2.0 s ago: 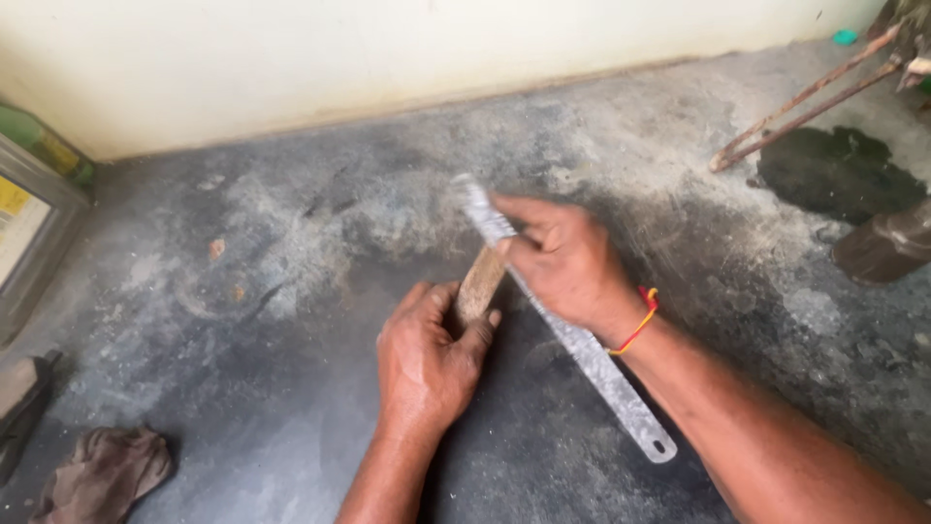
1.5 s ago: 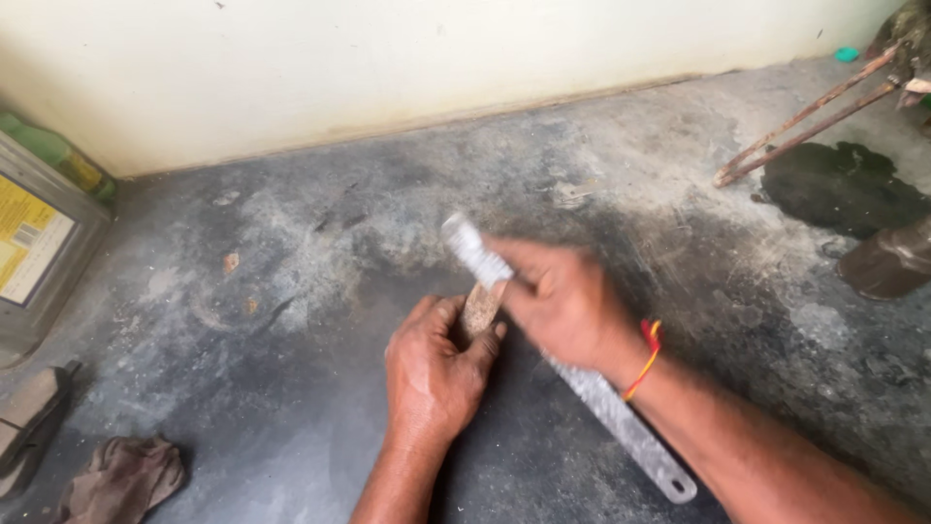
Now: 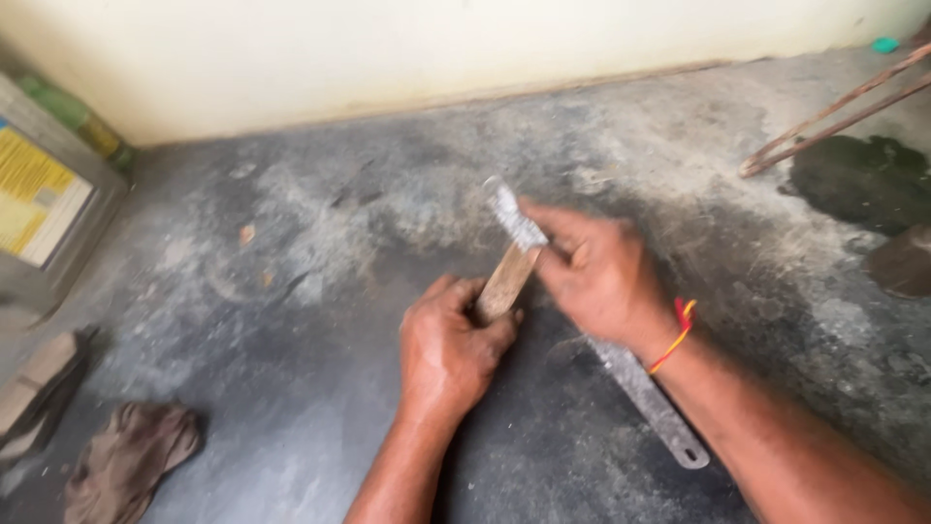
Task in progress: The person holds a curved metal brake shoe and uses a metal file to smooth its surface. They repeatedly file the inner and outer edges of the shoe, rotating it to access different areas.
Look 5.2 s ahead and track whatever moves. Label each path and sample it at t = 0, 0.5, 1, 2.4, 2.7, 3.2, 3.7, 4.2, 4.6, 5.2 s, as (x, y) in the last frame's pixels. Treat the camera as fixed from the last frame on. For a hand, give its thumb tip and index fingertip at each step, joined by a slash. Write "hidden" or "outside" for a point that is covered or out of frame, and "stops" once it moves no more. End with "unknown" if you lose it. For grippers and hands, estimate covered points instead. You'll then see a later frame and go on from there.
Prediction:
curved brake shoe: (506, 281) (486, 277) (475, 282) (469, 279) (476, 279) (478, 276) (468, 275) (463, 270) (467, 269) (473, 268)
flat metal file blade: (594, 332) (601, 332) (587, 346) (572, 336) (583, 326) (602, 290) (588, 284) (576, 334) (603, 336) (590, 323)
left hand: (511, 315)/(493, 287) (463, 328)/(457, 302) (462, 306)/(455, 304) (455, 310)/(452, 299) (459, 309)/(450, 302) (468, 299)/(452, 308) (464, 297)/(451, 302) (462, 294)/(446, 293) (465, 297)/(449, 298) (475, 295)/(457, 273)
right hand: (542, 255)/(530, 212) (535, 252)/(526, 208) (536, 268)/(527, 223) (509, 252)/(501, 208) (521, 247)/(513, 206) (569, 211)/(577, 160) (555, 239)/(564, 166) (531, 271)/(518, 221) (541, 245)/(532, 202) (551, 271)/(539, 203)

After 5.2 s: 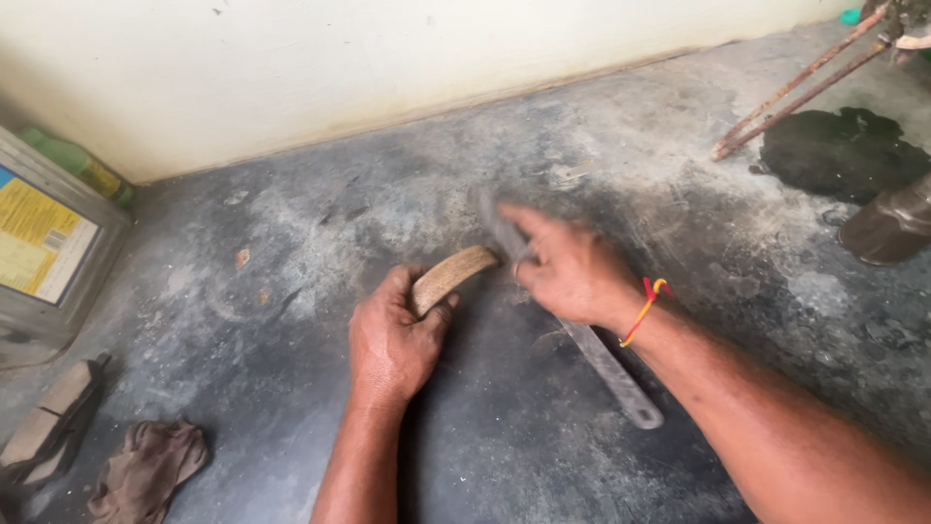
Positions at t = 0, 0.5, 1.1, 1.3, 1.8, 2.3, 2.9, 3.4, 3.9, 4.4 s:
curved brake shoe: (449, 274) (450, 274) (448, 276) (445, 279) (448, 273) (449, 277) (442, 283) (473, 273) (455, 281) (455, 279)
flat metal file blade: (567, 316) (558, 284) (544, 271) (541, 312) (531, 264) (517, 283) (525, 319) (521, 265) (531, 297) (520, 292)
left hand: (453, 299)/(435, 279) (446, 299)/(437, 291) (448, 297)/(436, 293) (446, 299)/(432, 288) (443, 298)/(432, 290) (448, 298)/(433, 294) (441, 305)/(430, 287) (477, 302)/(456, 289) (459, 320)/(439, 299) (466, 311)/(442, 296)
right hand: (525, 269)/(509, 205) (524, 240)/(517, 173) (518, 236)/(516, 166) (499, 287)/(469, 210) (508, 244)/(510, 161) (497, 271)/(488, 188) (489, 306)/(452, 222) (498, 257)/(488, 172) (509, 289)/(463, 208) (501, 290)/(466, 210)

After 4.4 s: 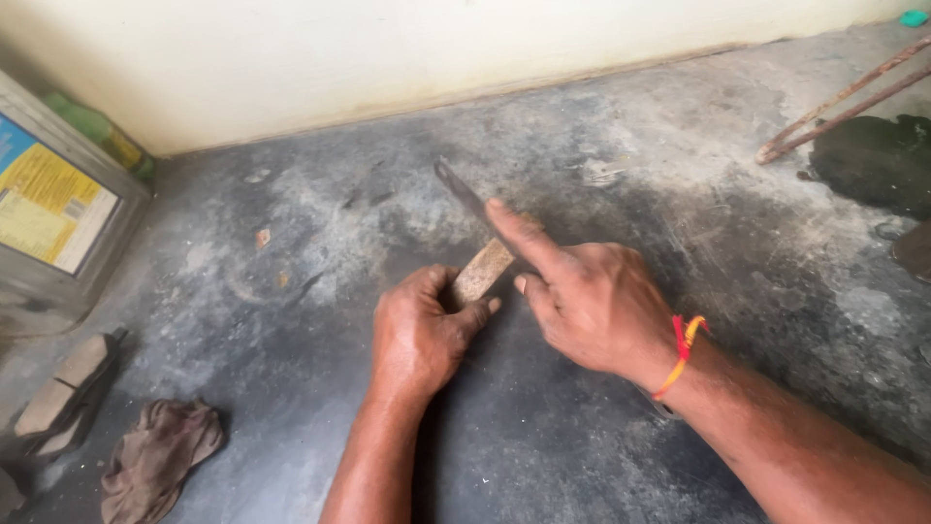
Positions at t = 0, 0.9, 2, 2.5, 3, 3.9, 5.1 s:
curved brake shoe: (483, 271) (494, 250) (362, 176) (436, 215) (419, 217) (464, 254) (469, 234)
flat metal file blade: (553, 288) (527, 310) (562, 230) (559, 231) (567, 244) (564, 284) (562, 282)
left hand: (493, 305)/(469, 288) (490, 304)/(465, 292) (409, 256)/(392, 232) (441, 279)/(431, 261) (436, 275)/(420, 258) (470, 291)/(448, 280) (450, 250)/(460, 277)
right hand: (532, 285)/(500, 200) (513, 296)/(462, 234) (534, 241)/(543, 145) (532, 241)/(540, 143) (535, 244)/(543, 153) (511, 257)/(516, 178) (538, 241)/(522, 214)

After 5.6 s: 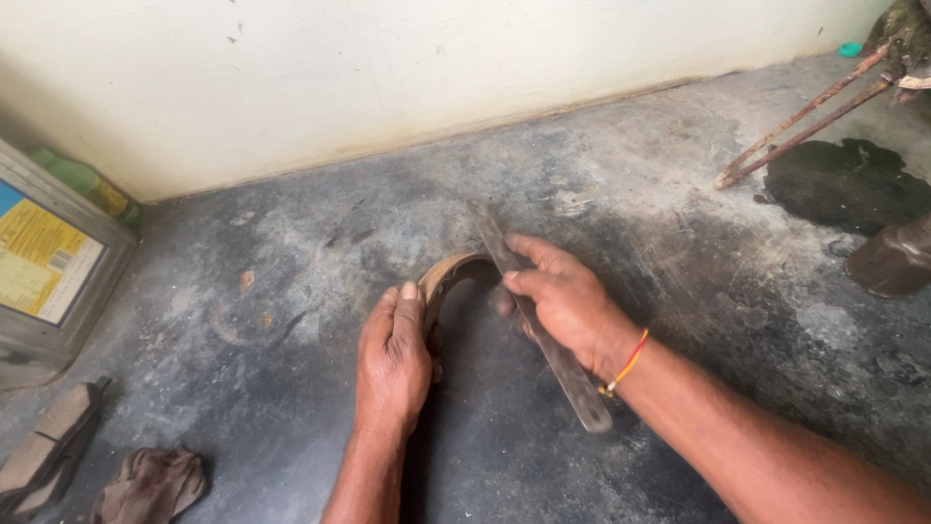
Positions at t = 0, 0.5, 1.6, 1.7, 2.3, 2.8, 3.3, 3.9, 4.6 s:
curved brake shoe: (444, 274) (436, 276) (437, 275) (436, 274) (427, 284) (433, 274) (435, 273) (444, 261) (426, 282)
flat metal file blade: (538, 317) (531, 320) (530, 304) (534, 300) (495, 325) (516, 306) (517, 293) (464, 329) (503, 290)
left hand: (407, 286)/(418, 295) (404, 286)/(420, 292) (407, 284)/(427, 296) (405, 288)/(418, 294) (402, 288)/(408, 290) (401, 287)/(398, 289) (404, 286)/(405, 289) (399, 282)/(425, 295) (398, 287)/(433, 297)
right hand: (512, 277)/(506, 244) (506, 282)/(502, 238) (509, 269)/(508, 226) (508, 259)/(506, 218) (472, 310)/(460, 247) (493, 273)/(492, 221) (498, 265)/(502, 210) (453, 320)/(440, 256) (484, 270)/(481, 214)

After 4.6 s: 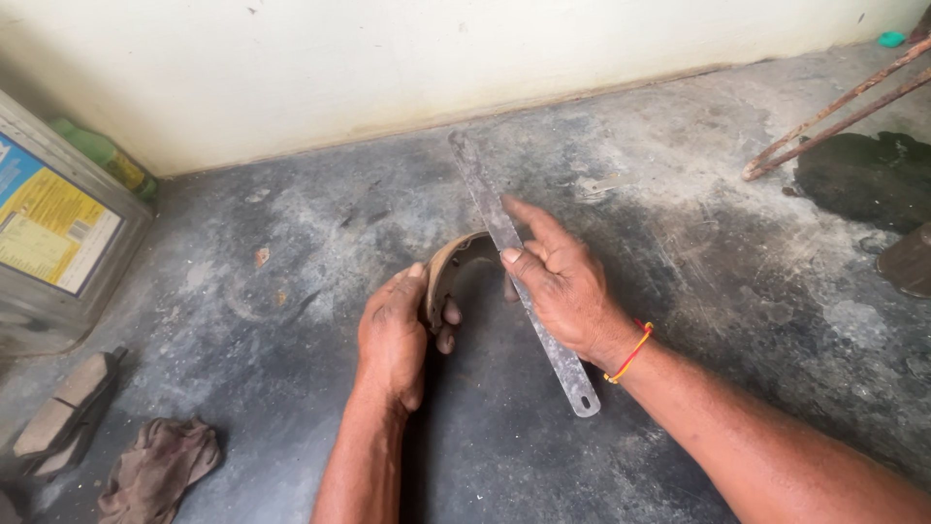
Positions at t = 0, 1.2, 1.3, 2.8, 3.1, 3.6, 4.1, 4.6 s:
curved brake shoe: (444, 262) (450, 255) (454, 254) (450, 255) (451, 253) (450, 253) (437, 270) (462, 251)
flat metal file blade: (522, 274) (456, 320) (455, 316) (451, 321) (457, 316) (455, 318) (488, 277) (468, 306)
left hand: (416, 266)/(450, 278) (401, 274)/(434, 275) (405, 272)/(436, 278) (406, 269)/(434, 266) (406, 269)/(433, 273) (405, 271)/(432, 272) (410, 268)/(442, 281) (415, 267)/(444, 273)
right hand: (504, 252)/(503, 195) (449, 327)/(429, 260) (454, 326)/(436, 265) (445, 330)/(418, 270) (449, 325)/(434, 261) (449, 327)/(430, 266) (482, 279)/(473, 223) (468, 315)/(454, 256)

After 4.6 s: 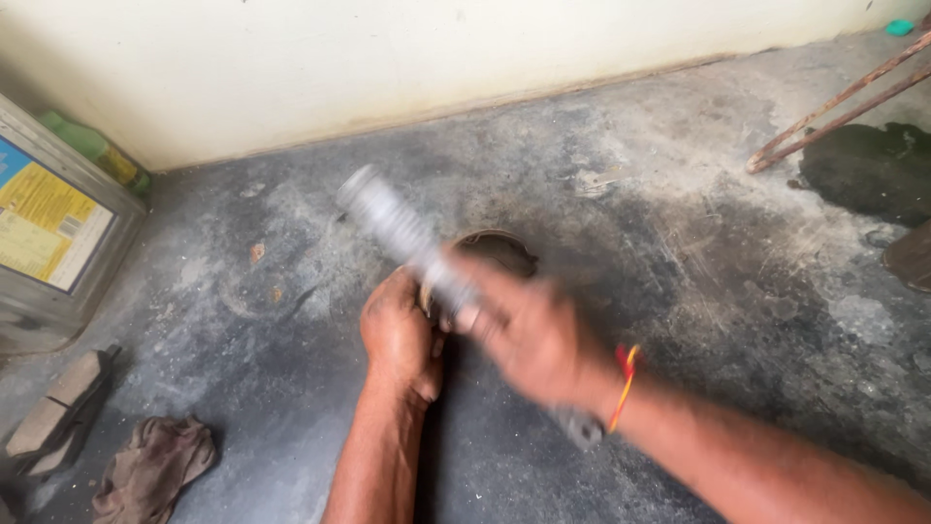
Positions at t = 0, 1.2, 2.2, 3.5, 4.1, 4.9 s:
curved brake shoe: (460, 246) (438, 269) (460, 258) (461, 249) stops
flat metal file blade: (465, 303) (480, 287) (530, 297) (546, 279) (544, 274) (539, 275)
left hand: (411, 263)/(441, 269) (412, 260)/(450, 268) (429, 264)/(455, 288) (428, 259)/(457, 268) stops
right hand: (466, 313)/(451, 252) (479, 296)/(470, 232) (506, 262)/(516, 202) (527, 245)/(538, 195) (531, 255)/(539, 195) (527, 257)/(536, 192)

